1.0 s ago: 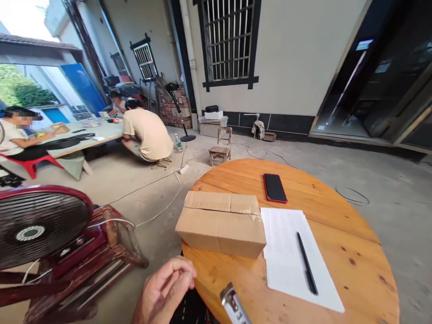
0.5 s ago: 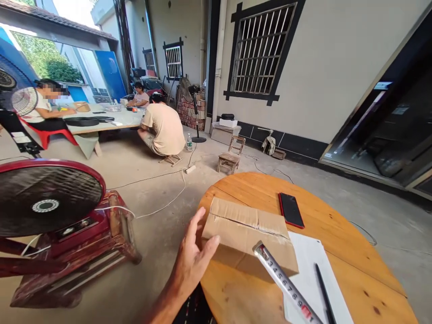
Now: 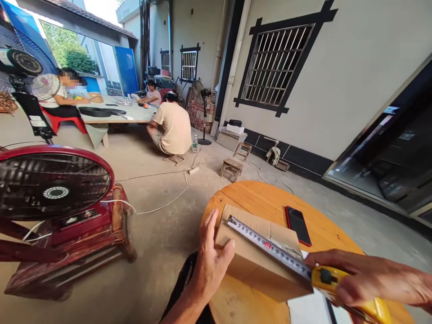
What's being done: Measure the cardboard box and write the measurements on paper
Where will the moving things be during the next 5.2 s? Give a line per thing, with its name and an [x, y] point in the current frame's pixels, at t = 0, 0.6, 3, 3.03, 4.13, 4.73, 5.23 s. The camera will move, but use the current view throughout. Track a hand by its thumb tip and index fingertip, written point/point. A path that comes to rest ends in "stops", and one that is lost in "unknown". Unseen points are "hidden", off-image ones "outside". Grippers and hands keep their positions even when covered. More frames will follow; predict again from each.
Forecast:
brown cardboard box: [263, 254] [260, 249] [251, 250] [251, 250] [249, 241] stops
yellow tape measure: hidden [327, 261] [331, 322] [330, 311] hidden outside outside
left hand: [227, 239]/[216, 211] [226, 237]/[227, 221] [218, 259]/[205, 229] [218, 258]/[205, 227] [221, 252]/[219, 232] [223, 254]/[219, 231] [217, 259]/[202, 228]

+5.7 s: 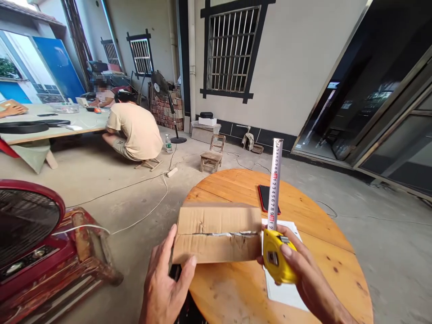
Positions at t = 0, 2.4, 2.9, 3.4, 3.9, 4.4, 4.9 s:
brown cardboard box: [218, 235] [214, 217] stops
yellow tape measure: [279, 257] hidden [237, 257] [215, 204] stops
black pen: [305, 267] [305, 267] [305, 267] [305, 267] [307, 278] [345, 288] [367, 299]

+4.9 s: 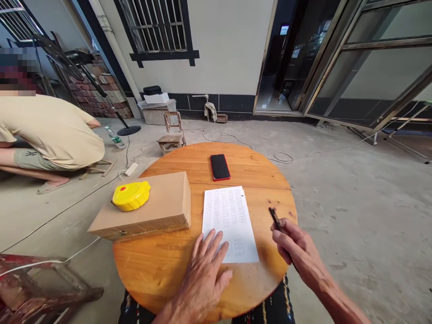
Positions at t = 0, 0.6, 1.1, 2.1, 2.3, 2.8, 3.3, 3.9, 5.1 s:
black pen: [280, 229] [266, 231] [252, 224] [249, 228] [250, 228] [252, 227] stops
left hand: [220, 268]/[229, 247] [230, 245]/[238, 243] [229, 245]/[237, 238] [228, 246]/[238, 241] [228, 245]/[238, 243] [229, 245]/[237, 244] [229, 245]/[237, 245] [229, 245]/[237, 239] [228, 245]/[238, 240]
right hand: [270, 230]/[276, 240] [248, 226]/[247, 230] [239, 221]/[236, 225] [237, 223]/[234, 229] [237, 224]/[234, 230] [239, 223]/[235, 226] stops

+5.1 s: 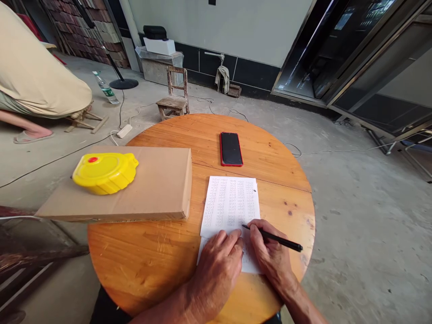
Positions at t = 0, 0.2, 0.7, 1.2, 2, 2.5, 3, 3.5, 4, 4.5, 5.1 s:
black pen: [272, 237] [272, 238] [273, 238] [274, 237] [279, 238] [274, 237] [276, 237] [279, 234] [252, 216] stops
left hand: [234, 249]/[246, 246] [234, 250]/[245, 248] [234, 251]/[247, 242] [234, 250]/[246, 244] [234, 250]/[246, 242] [234, 251]/[246, 242] [234, 250]/[246, 241] [236, 252]/[246, 246] [210, 273]/[223, 255] [218, 268]/[229, 247] [169, 322]/[180, 307]
right hand: [253, 228]/[248, 231] [253, 227]/[247, 232] [254, 227]/[249, 232] [254, 226]/[249, 230] [259, 225]/[254, 230] [257, 226]/[251, 230] [256, 226]/[251, 231] [265, 223]/[258, 214] [271, 231]/[254, 215] [273, 234]/[262, 220] [255, 231]/[251, 216]

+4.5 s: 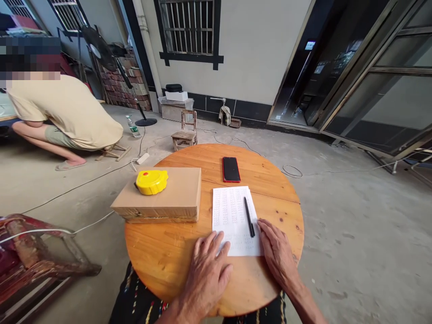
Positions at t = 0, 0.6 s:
left hand: [221, 263]/[230, 245] [188, 273]/[195, 261]
right hand: [264, 232]/[256, 224] [245, 221]/[243, 213]

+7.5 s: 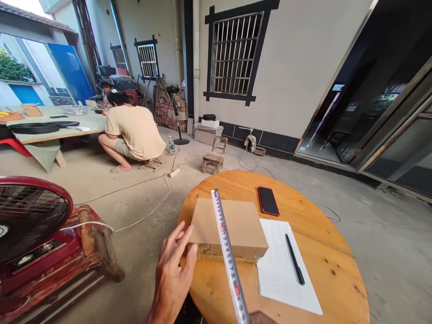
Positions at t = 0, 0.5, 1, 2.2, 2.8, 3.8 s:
brown cardboard box: [227, 230] [235, 224] stops
yellow tape measure: hidden hidden [234, 250] [219, 204] stops
black pen: [295, 259] [295, 259] [295, 259] [344, 270] [392, 323] [331, 289]

